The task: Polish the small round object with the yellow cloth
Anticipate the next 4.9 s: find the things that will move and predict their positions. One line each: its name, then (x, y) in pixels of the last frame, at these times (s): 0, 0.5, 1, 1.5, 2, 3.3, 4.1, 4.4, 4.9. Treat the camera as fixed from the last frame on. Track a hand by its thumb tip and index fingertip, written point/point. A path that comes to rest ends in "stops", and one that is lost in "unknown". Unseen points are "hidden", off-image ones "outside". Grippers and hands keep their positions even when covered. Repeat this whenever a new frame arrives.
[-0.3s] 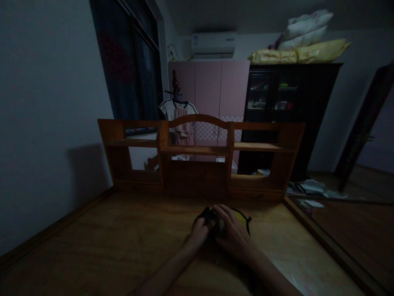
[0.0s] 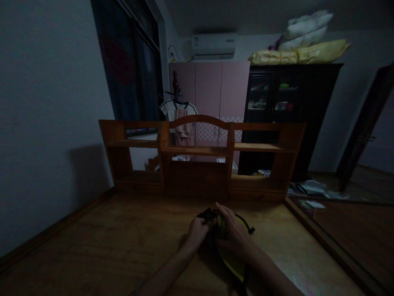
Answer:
left hand: (216, 220)/(212, 230) (214, 224)/(217, 222) (217, 223)/(216, 223) (216, 226)/(218, 221) (215, 225)/(217, 214) (214, 217)/(215, 222) stops
right hand: (222, 238)/(219, 205) (222, 238)/(218, 208) (221, 240)/(216, 210) (218, 239)/(217, 211) (216, 241)/(214, 213) (220, 236)/(219, 207) stops

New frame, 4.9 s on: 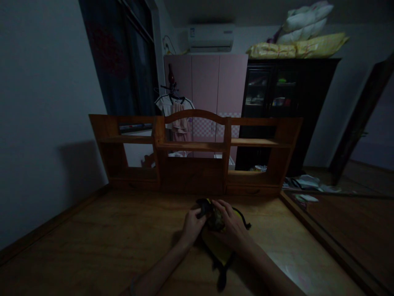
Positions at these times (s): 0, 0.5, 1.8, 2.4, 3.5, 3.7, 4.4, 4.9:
yellow cloth with black trim: (222, 241) (222, 242) (221, 242) (221, 241) (224, 239) (223, 238) (213, 227) (212, 225)
left hand: (209, 213)/(211, 215) (208, 216)/(210, 218) (207, 211)/(209, 214) (208, 211)/(209, 214) (210, 211)/(212, 214) (209, 212)/(211, 213) (206, 211)/(206, 208) (208, 211)/(207, 207)

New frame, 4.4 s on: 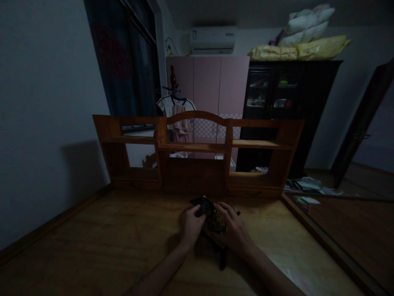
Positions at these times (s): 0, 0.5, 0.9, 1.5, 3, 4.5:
yellow cloth with black trim: (214, 229) (213, 226) (221, 235) (228, 219) (222, 256) (222, 257)
left hand: (208, 212)/(207, 209) (209, 212)/(209, 208) (215, 215)/(217, 214) (212, 225)/(215, 205) (210, 207)/(215, 206) (208, 211)/(212, 212)
right hand: (215, 230)/(215, 205) (215, 229)/(216, 206) (215, 235)/(218, 204) (216, 235)/(211, 212) (215, 231)/(221, 206) (214, 235)/(219, 206)

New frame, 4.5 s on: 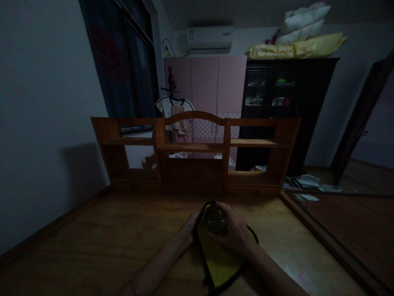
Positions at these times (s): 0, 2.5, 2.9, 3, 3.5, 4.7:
yellow cloth with black trim: (222, 255) (222, 254) (221, 250) (221, 250) (218, 250) (213, 253)

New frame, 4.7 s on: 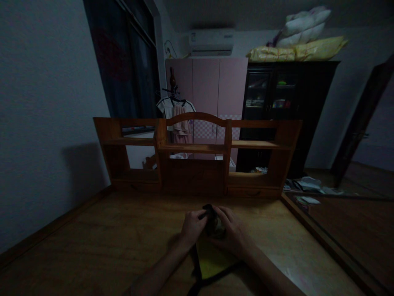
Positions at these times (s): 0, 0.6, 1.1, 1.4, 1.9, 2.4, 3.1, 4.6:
small round dark glass object: (215, 225) (221, 219) (217, 220) (216, 219) (217, 222) (220, 218) (216, 221) (216, 222)
right hand: (214, 238)/(214, 207) (217, 229)/(220, 202) (214, 232)/(214, 205) (215, 233)/(218, 202) (214, 235)/(216, 207) (219, 230)/(218, 206) (215, 234)/(217, 203) (216, 237)/(216, 206)

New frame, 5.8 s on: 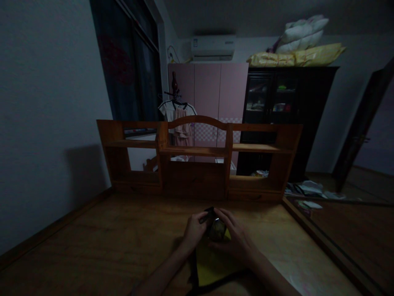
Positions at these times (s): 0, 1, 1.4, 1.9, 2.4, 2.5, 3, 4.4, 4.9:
yellow cloth with black trim: (217, 261) (220, 264) (220, 265) (221, 265) (224, 263) stops
left hand: (214, 218)/(215, 213) (213, 223)/(214, 219) (213, 220)/(214, 220) (213, 219)/(216, 217) (214, 220)/(216, 212) (214, 220)/(217, 212) (215, 219)/(217, 214) (215, 220)/(217, 217) (218, 225)/(217, 218)
right hand: (215, 243)/(216, 210) (217, 241)/(217, 208) (217, 241)/(216, 208) (218, 239)/(217, 210) (221, 235)/(218, 209) (220, 234)/(219, 208) (217, 239)/(218, 211) (217, 237)/(216, 210) unknown

